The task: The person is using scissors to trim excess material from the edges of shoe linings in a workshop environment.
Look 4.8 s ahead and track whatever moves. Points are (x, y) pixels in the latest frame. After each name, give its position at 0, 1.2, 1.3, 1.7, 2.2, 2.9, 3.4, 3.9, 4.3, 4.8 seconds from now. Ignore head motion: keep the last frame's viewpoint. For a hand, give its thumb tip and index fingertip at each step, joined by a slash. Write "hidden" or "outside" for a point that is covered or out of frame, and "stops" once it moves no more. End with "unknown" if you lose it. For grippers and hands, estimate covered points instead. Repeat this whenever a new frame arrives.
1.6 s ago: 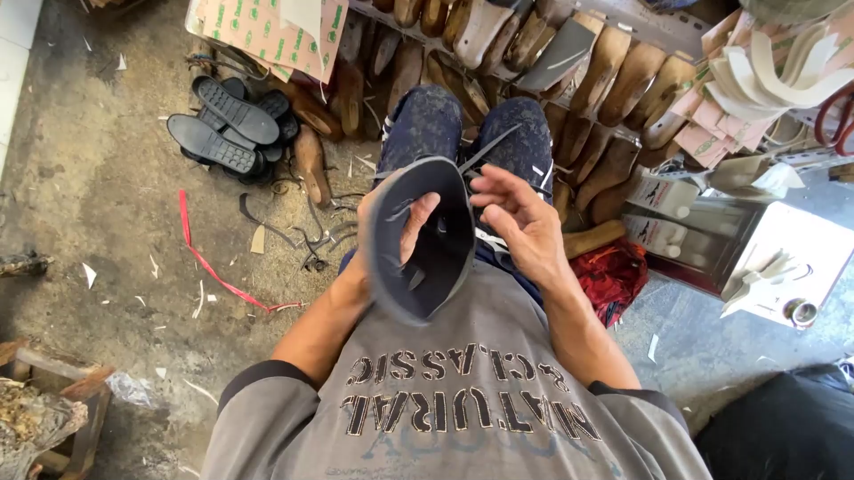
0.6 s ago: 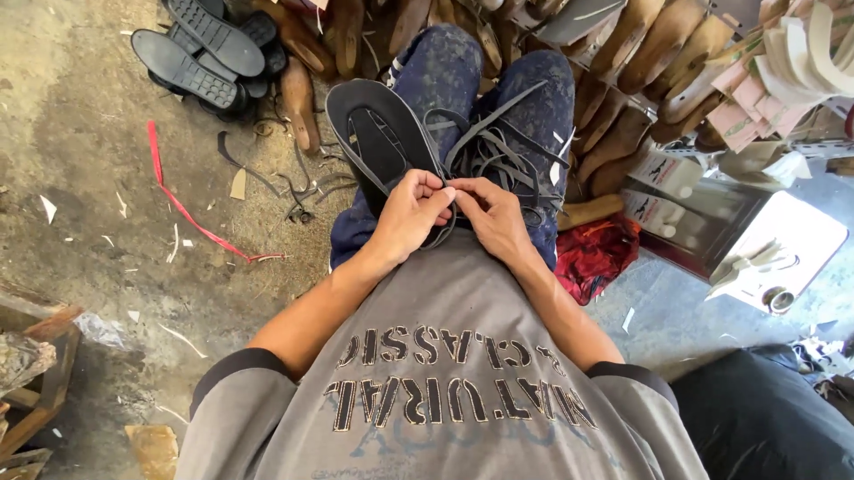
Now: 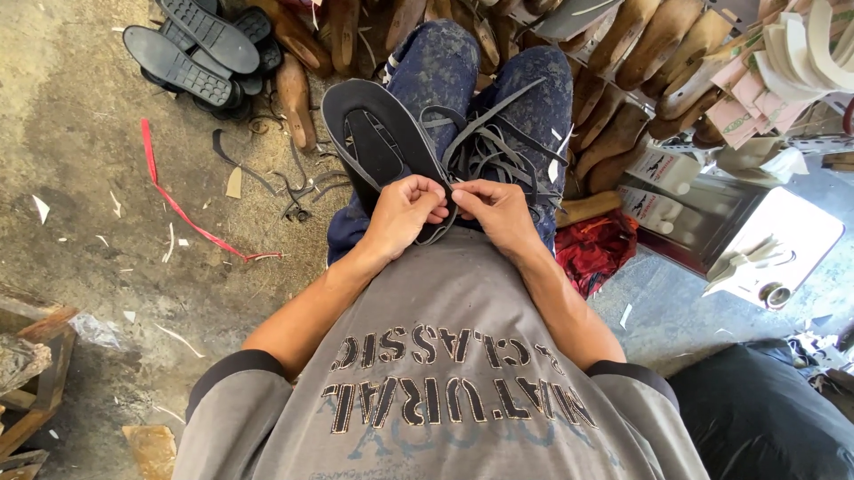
left hand: (441, 195)/(445, 194) (434, 200)/(440, 202) (434, 203)/(439, 203) (439, 213)/(444, 207) (439, 215)/(442, 218) (444, 205)/(436, 193) (443, 206)/(449, 204) (441, 186)/(446, 208) (440, 191)/(442, 208) (442, 202)/(438, 209)
right hand: (453, 192)/(451, 185) (450, 197)/(446, 197) (452, 198)/(446, 197) (456, 212)/(454, 190) (461, 217)/(463, 193) (450, 206)/(450, 196) (446, 174)/(445, 168) (444, 184)/(441, 185) (447, 182)/(444, 185) (452, 193)/(453, 170)

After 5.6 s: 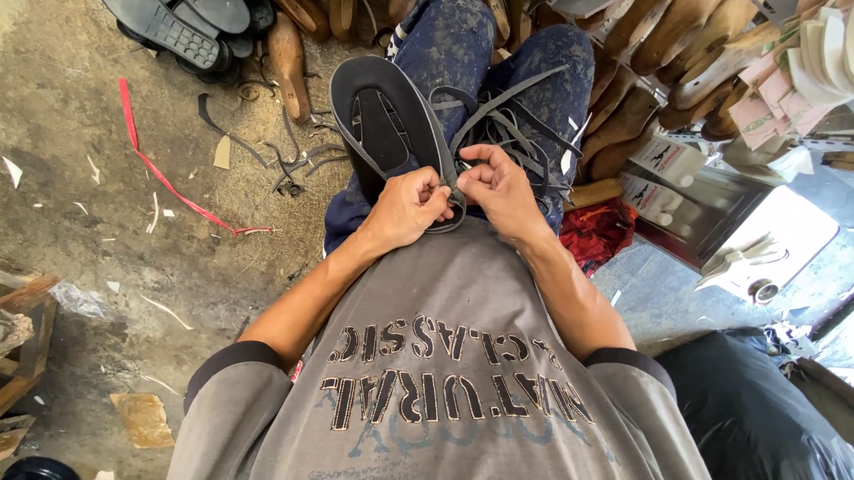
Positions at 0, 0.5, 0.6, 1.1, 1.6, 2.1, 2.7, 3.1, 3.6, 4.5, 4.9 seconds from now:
black leather shoe upper: (392, 137) (428, 102) (406, 99) (357, 163) (344, 133) (363, 136) (380, 147) (387, 150) (405, 148) (429, 172) (446, 188)
left hand: (445, 192)/(443, 202) (355, 135)/(351, 115) (424, 147)/(447, 137) (431, 131)/(429, 125) (439, 117)/(437, 104) (442, 136)/(430, 162) (454, 154)/(443, 151) (463, 162)/(446, 147) (460, 154)/(471, 152) (474, 174)/(483, 176) (481, 186)/(472, 167)
right hand: (464, 182)/(466, 155) (482, 194)/(466, 176) (492, 188)/(475, 172) (527, 231)/(532, 195) (544, 241)/(549, 203) (538, 222)/(539, 190) (524, 234)/(528, 198) (529, 230)/(527, 202) (522, 233)/(526, 198) (521, 231)/(528, 196) (514, 233)/(535, 194)

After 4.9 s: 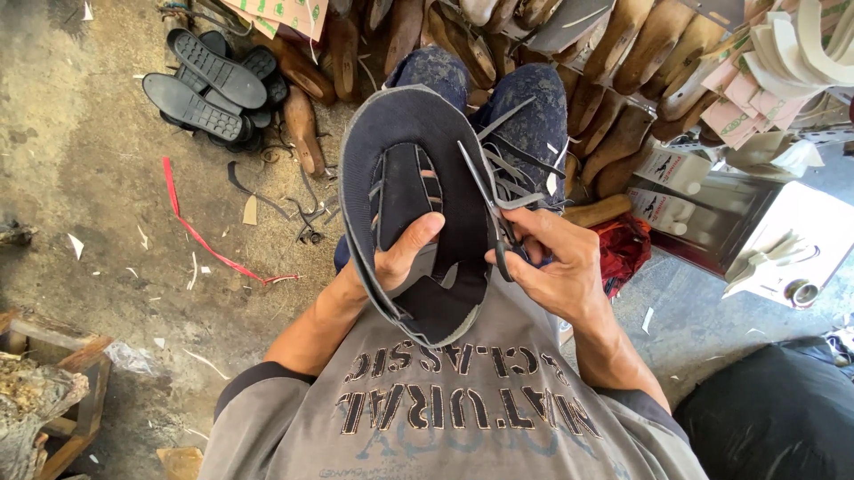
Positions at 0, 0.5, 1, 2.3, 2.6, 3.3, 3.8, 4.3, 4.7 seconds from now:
black leather shoe upper: (415, 213) (416, 218) (408, 210) (385, 243) (357, 217) (353, 218) (306, 191) (370, 188) (403, 175)
black-handled scissors: (495, 216) (500, 215) (498, 215) (512, 230) (509, 232) (500, 229) (513, 238) (506, 246) hidden
left hand: (444, 208)/(437, 193) (398, 220)/(408, 185) (375, 203)/(417, 171) (340, 168)/(400, 159) (361, 173)/(397, 166) (368, 172)/(391, 196) (328, 153)/(351, 150) (408, 159)/(414, 161) (453, 163)/(452, 170)
right hand: (490, 249)/(503, 211) (498, 247)/(507, 213) (499, 250)/(508, 215) (521, 265)/(522, 230) (518, 267)/(517, 229) (513, 262)/(507, 225) (521, 278)/(517, 241) (525, 259)/(523, 262) (481, 196)/(491, 170)

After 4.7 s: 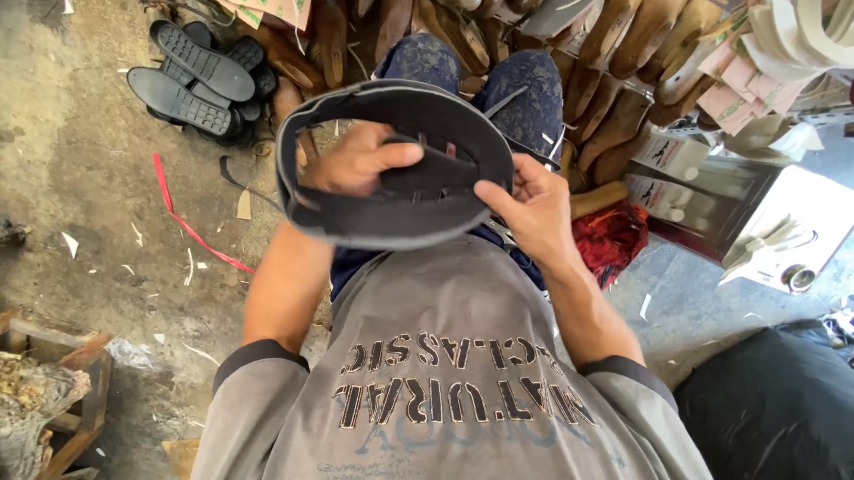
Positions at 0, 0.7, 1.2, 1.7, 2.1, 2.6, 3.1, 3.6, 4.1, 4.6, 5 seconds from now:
black leather shoe upper: (395, 165) (375, 156) (368, 153) (364, 158) (366, 164) (384, 132) (377, 205) (304, 196) (293, 195) (267, 196) (291, 218)
black-handled scissors: hidden hidden hidden hidden hidden hidden hidden (503, 226) (526, 223) (488, 245) (462, 233)
left hand: (446, 152)/(445, 159) (440, 188)/(439, 188) (430, 199)/(432, 198) (435, 201)/(415, 198) (433, 202)/(428, 211) (375, 197)/(384, 216) (397, 169)/(418, 156) (321, 139)/(331, 138) (317, 132)/(330, 111) (291, 136)/(296, 99) (299, 150)/(312, 100)
right hand: (476, 185)/(486, 158) (432, 215)/(441, 171) (444, 202)/(435, 186) (433, 198)/(430, 197) (435, 188)/(431, 178) (462, 154)/(458, 158) (461, 181)/(453, 186) (526, 221)/(528, 203) (530, 262)/(534, 224) (507, 288)/(494, 245) (480, 271)/(469, 228)

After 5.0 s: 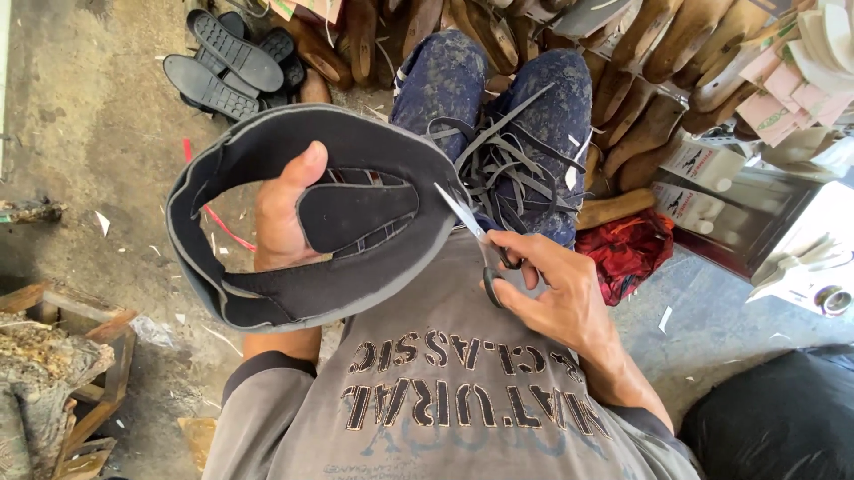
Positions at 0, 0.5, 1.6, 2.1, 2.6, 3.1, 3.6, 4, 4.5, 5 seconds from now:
black leather shoe upper: (315, 217) (327, 217) (350, 231) (363, 226) (370, 238) (378, 249) (385, 240) (387, 241) (396, 198) (422, 156)
black-handled scissors: (482, 239) (481, 237) (485, 244) (492, 245) (487, 246) (494, 247) (487, 235) (494, 239) (538, 242) (531, 239)
left hand: (326, 151)/(341, 102) (351, 172)/(373, 147) (385, 203)/(402, 175) (365, 149)/(396, 148) (381, 155)/(412, 169) (393, 168)/(430, 143) (389, 150)/(415, 140) (382, 125)/(404, 131) (407, 123)/(432, 125) (347, 98)/(347, 87)
right hand: (497, 278)/(489, 235) (500, 269)/(491, 238) (502, 276)/(492, 241) (507, 273)/(497, 240) (502, 275)/(494, 242) (511, 276)/(500, 246) (502, 268)/(493, 230) (506, 270)/(496, 236) (544, 254)/(546, 251) (467, 153)/(478, 134)

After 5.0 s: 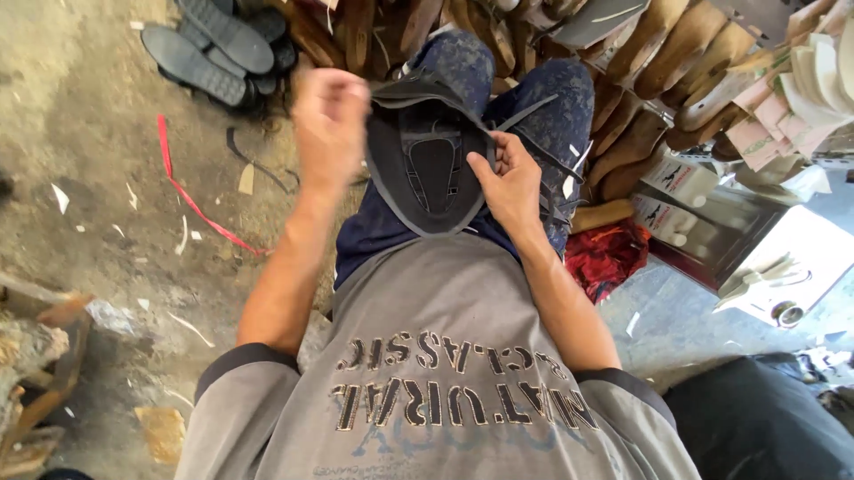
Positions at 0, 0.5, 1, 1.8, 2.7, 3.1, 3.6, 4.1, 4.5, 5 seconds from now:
black leather shoe upper: (427, 153) (428, 145) (427, 150) (427, 151) (406, 241) (396, 219) (405, 218) (424, 219) (429, 219) (430, 226)
black-handled scissors: (531, 244) (526, 241) (520, 236) (520, 236) (520, 236) (520, 236) (554, 261) (505, 250) (509, 241) (506, 239)
left hand: (358, 88)/(359, 76) (486, 135)/(479, 129) (467, 129)/(473, 128) (467, 125)/(473, 132) (395, 155)/(399, 145) (397, 153)/(402, 144) (375, 155)/(382, 153) (365, 151)/(373, 149) (388, 157)/(402, 159) (387, 161)/(403, 162)
right hand: (474, 154)/(486, 136) (462, 172)/(464, 165) (485, 126)/(482, 117) (484, 119)/(477, 117) (471, 206)/(455, 191) (556, 162)/(568, 132) (564, 289)/(564, 264) (522, 290)/(520, 254) (521, 276)/(525, 243) (521, 269)/(522, 234)

